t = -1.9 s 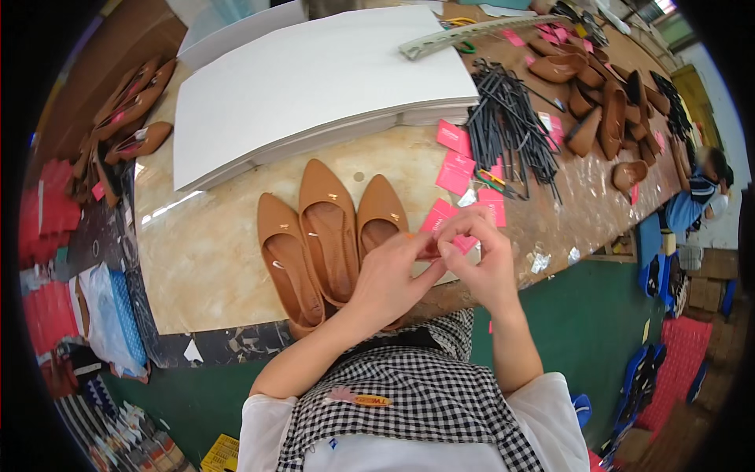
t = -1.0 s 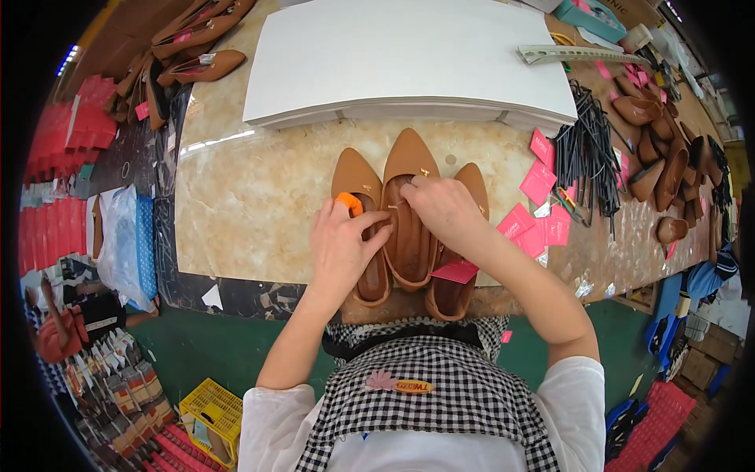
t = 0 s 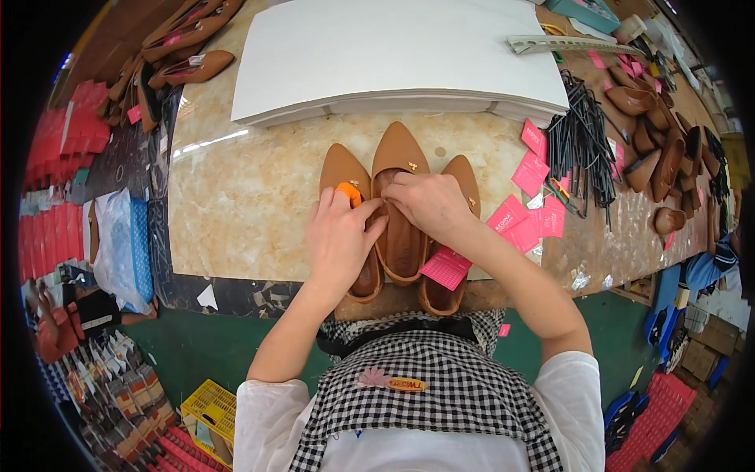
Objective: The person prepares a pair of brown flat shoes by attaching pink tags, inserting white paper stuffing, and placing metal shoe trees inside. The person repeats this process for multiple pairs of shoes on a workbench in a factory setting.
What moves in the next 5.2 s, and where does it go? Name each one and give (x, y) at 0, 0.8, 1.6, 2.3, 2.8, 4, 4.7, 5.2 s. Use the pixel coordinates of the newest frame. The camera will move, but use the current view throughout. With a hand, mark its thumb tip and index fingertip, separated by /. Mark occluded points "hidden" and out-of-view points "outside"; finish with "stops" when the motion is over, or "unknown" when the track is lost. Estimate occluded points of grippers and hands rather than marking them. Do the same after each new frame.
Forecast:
brown flat shoe: (347, 201) (347, 201) (347, 201) (347, 201) (347, 201) (347, 201) (347, 201) (353, 221)
pink tag: (507, 217) (427, 247) (412, 237) (411, 240) (413, 218) (408, 214) stops
pink tag: hidden hidden hidden hidden (546, 219) (486, 279) hidden hidden
left hand: (381, 219)/(376, 203) (371, 197)/(378, 216) (385, 216)/(386, 214) (383, 212)/(385, 212) (380, 201)/(384, 193) (467, 267)/(469, 265) (375, 243)/(361, 222) (327, 237)/(328, 223)
right hand: (399, 200)/(394, 197) (411, 240)/(404, 231) (405, 209)/(401, 206) (397, 213)/(394, 208) (551, 215)/(563, 222) (481, 234)/(476, 222) (396, 202)/(376, 185) (356, 217)/(356, 213)

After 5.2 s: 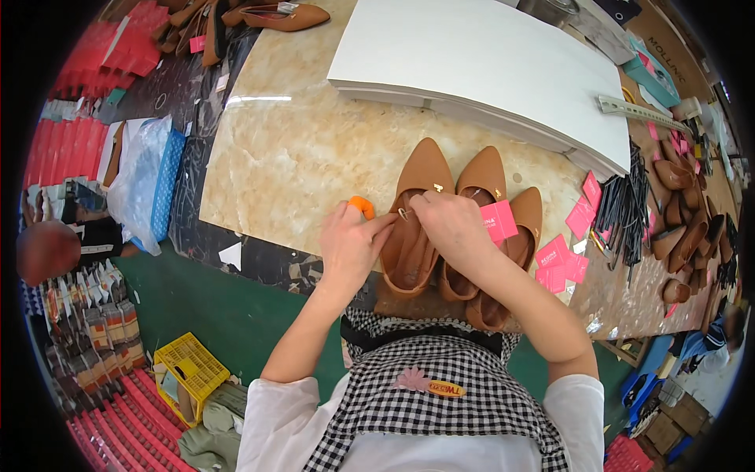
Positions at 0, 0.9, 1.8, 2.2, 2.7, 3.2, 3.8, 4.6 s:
brown flat shoe: (510, 254) (510, 254) (510, 254) (510, 254) (510, 254) (527, 241) (564, 189) (524, 228)
pink tag: hidden (453, 246) (438, 229) (432, 238) (428, 244) (442, 233) stops
white stuffing paper: hidden hidden hidden hidden hidden hidden (543, 247) (513, 219)
left hand: (387, 227)/(393, 213) (395, 205)/(402, 221) (395, 215)/(399, 210) (396, 216)/(400, 215) (399, 214)/(401, 209) (425, 195)/(418, 165) (573, 290)/(582, 265) (522, 319)/(521, 272)
right hand: (425, 216)/(426, 212) (416, 243)/(414, 242) (419, 212)/(417, 207) (413, 212)/(415, 207) (406, 215)/(408, 210) (543, 236)/(553, 215) (582, 258)/(571, 233) (520, 224)/(524, 202)

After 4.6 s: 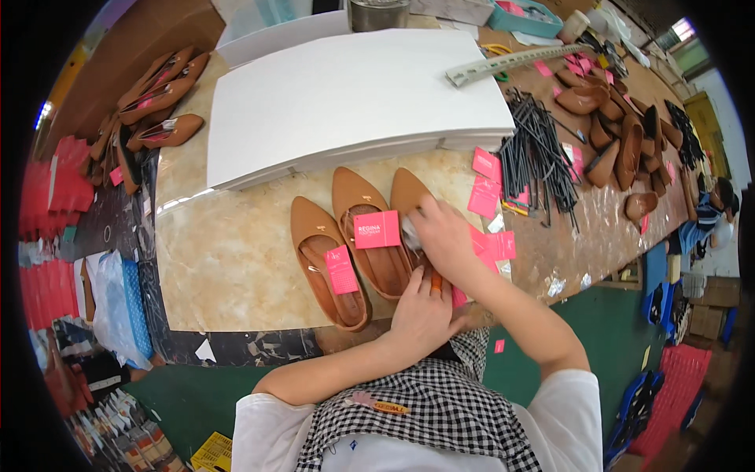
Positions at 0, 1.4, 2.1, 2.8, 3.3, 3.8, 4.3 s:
brown flat shoe: (327, 262) (327, 262) (327, 262) (327, 262) (327, 262) (312, 250) (326, 259)
white stuffing paper: (412, 231) hidden (416, 211) stops
white stuffing paper: hidden (348, 240) (356, 218) (351, 210) stops
white stuffing paper: hidden hidden hidden (422, 213) (329, 231) (310, 258) (313, 242)
left hand: (464, 317)/(442, 276) (366, 217)/(360, 183) (430, 301)/(398, 267) (452, 282)/(444, 267) (270, 232)/(278, 202) (384, 320)/(359, 292) (311, 288)/(297, 268)
right hand: (424, 232)/(417, 211) (375, 245)/(362, 195) (361, 212)/(353, 176) (473, 224)/(447, 210) (336, 249)/(320, 194) (311, 273)/(305, 254) (506, 174)/(514, 176)

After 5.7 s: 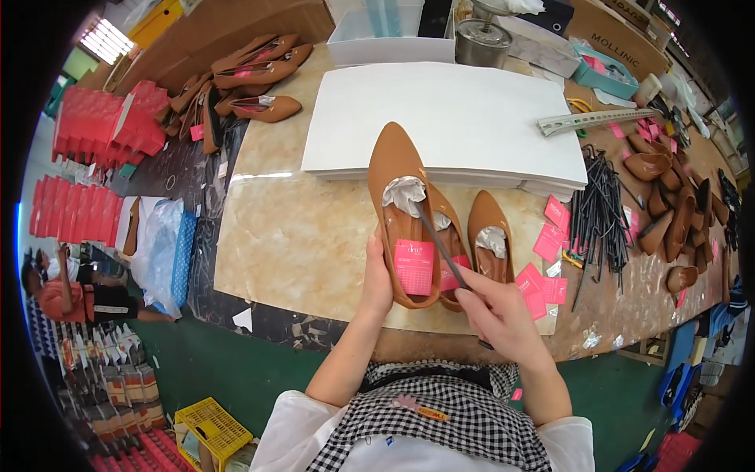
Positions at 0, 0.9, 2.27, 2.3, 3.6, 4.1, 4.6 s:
brown flat shoe: (405, 218) (309, 254) stops
brown flat shoe: (447, 245) (447, 245) (403, 242) (405, 248) (346, 252) stops
brown flat shoe: (491, 250) (491, 250) (491, 250) (491, 250) (427, 227) (424, 238) (420, 243)
pink tag: (504, 304) (504, 304) (504, 304) (504, 304) (440, 299) (444, 310) (432, 306)
pink tag: (454, 271) (454, 271) (407, 278) (407, 283) (333, 278) stops
pink tag: (413, 267) hidden (299, 281) stops
white stuffing paper: (491, 241) (491, 241) (491, 241) (491, 241) (426, 206) (427, 215) (421, 211)
white stuffing paper: (440, 221) (440, 221) (401, 214) (404, 217) (354, 226) stops
white stuffing paper: (403, 194) (309, 230) stops
black shoe tree rod: (448, 262) hidden (298, 268) stops
black shoe tree rod: hidden (601, 259) (413, 252) (414, 259) (338, 267) stops
black shoe tree rod: hidden hidden hidden hidden (475, 266) (450, 244) (474, 249)
left hand: (361, 233)/(398, 217) (326, 242)/(296, 219) (372, 273)/(404, 255) (368, 271)/(402, 258) (415, 249)/(408, 217) (416, 269)/(414, 225) (385, 245)/(414, 229)
right hand: (460, 297)/(450, 267) (587, 273)/(601, 258) (429, 274)/(433, 254) (426, 279)/(430, 261) (479, 297)/(478, 268) (449, 257)/(449, 236) (488, 269)/(475, 267)

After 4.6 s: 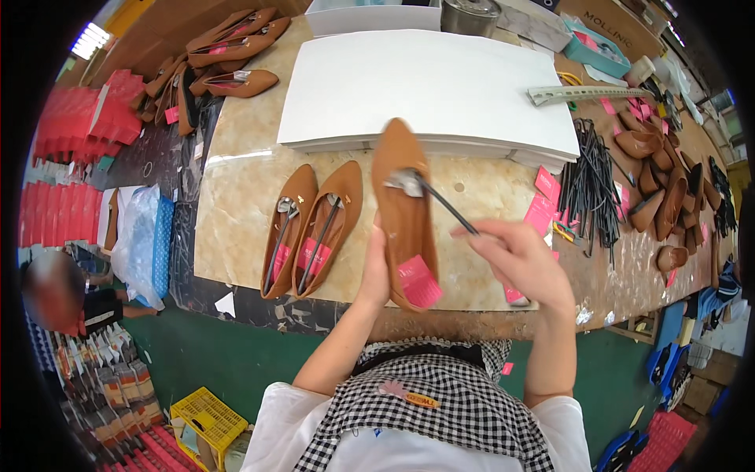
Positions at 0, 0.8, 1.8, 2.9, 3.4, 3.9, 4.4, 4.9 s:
brown flat shoe: (405, 215) (384, 205) (410, 224) hidden hidden hidden hidden hidden
pink tag: (419, 282) (448, 246) (377, 223) hidden hidden hidden hidden hidden
white stuffing paper: (405, 182) (388, 182) (405, 192) hidden hidden hidden hidden hidden
black shoe tree rod: (462, 221) (494, 217) (432, 219) hidden hidden hidden hidden hidden
brown flat shoe: (645, 211) (645, 211) (645, 211) (645, 211) (623, 252) (624, 270) (615, 271) (599, 279)
brown flat shoe: (669, 206) (669, 206) (669, 206) (669, 206) (669, 206) (652, 236) (631, 277) (615, 310)
brown flat shoe: hidden hidden hidden hidden hidden (675, 215) (675, 215) (691, 265)
brown flat shoe: hidden hidden hidden hidden hidden (652, 225) (635, 253) (646, 290)
left hand: (367, 219)/(397, 201) (355, 229)/(374, 200) (397, 248)/(414, 220) (197, 77)/(192, 61) (583, 232)/(604, 217) (602, 306)/(608, 298) (590, 310)/(622, 294) (576, 314)/(584, 312)
right hand: (478, 242)/(464, 240) (476, 252)/(479, 267) (434, 234)/(430, 211) (601, 261)/(602, 248) (623, 237)/(627, 236) (647, 261)/(655, 263) (667, 242)/(670, 231) (679, 282)/(680, 285)

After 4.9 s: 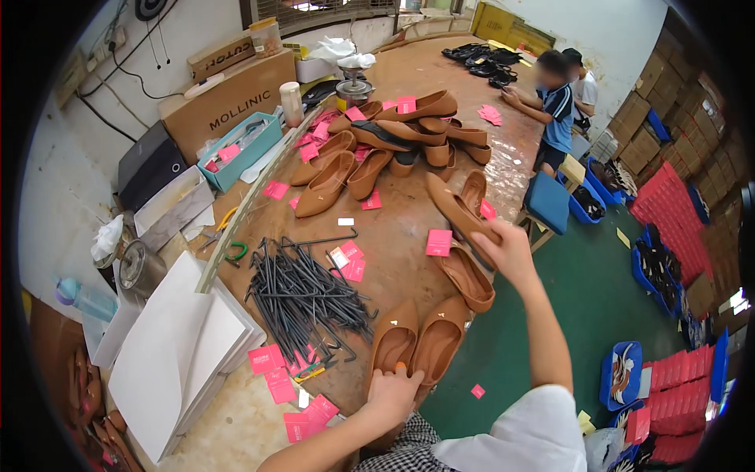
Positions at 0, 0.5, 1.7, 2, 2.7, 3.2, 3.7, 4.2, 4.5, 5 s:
brown flat shoe: (394, 345) (266, 405) outside stops
brown flat shoe: (439, 342) (323, 410) (233, 449) (233, 449) (233, 449) (233, 449) (233, 449) (237, 443) (236, 441) hidden
brown flat shoe: (460, 218) (440, 311) outside outside (247, 441) (258, 430) (268, 420) stops
white stuffing paper: hidden hidden outside (257, 435) (254, 421) (254, 418) (255, 416) (255, 416) (255, 416) hidden
white stuffing paper: hidden hidden hidden hidden hidden (222, 421) (220, 470) (230, 447) (221, 434) hidden
left hand: (406, 388)/(412, 378) outside/(291, 465) outside (239, 457)/(237, 437) (309, 466)/(298, 469) (267, 459)/(261, 457) (209, 468)/(210, 461) outside (266, 466)/(263, 470) (248, 462)/(242, 462)
right hand: (474, 237)/(482, 232) (453, 335)/(457, 324) outside/(255, 464) (277, 452)/(258, 423) (257, 417)/(242, 394) (271, 432)/(263, 412) outside/(209, 457) (234, 452)/(221, 442) (217, 426)/(214, 418) (265, 436)/(257, 408)

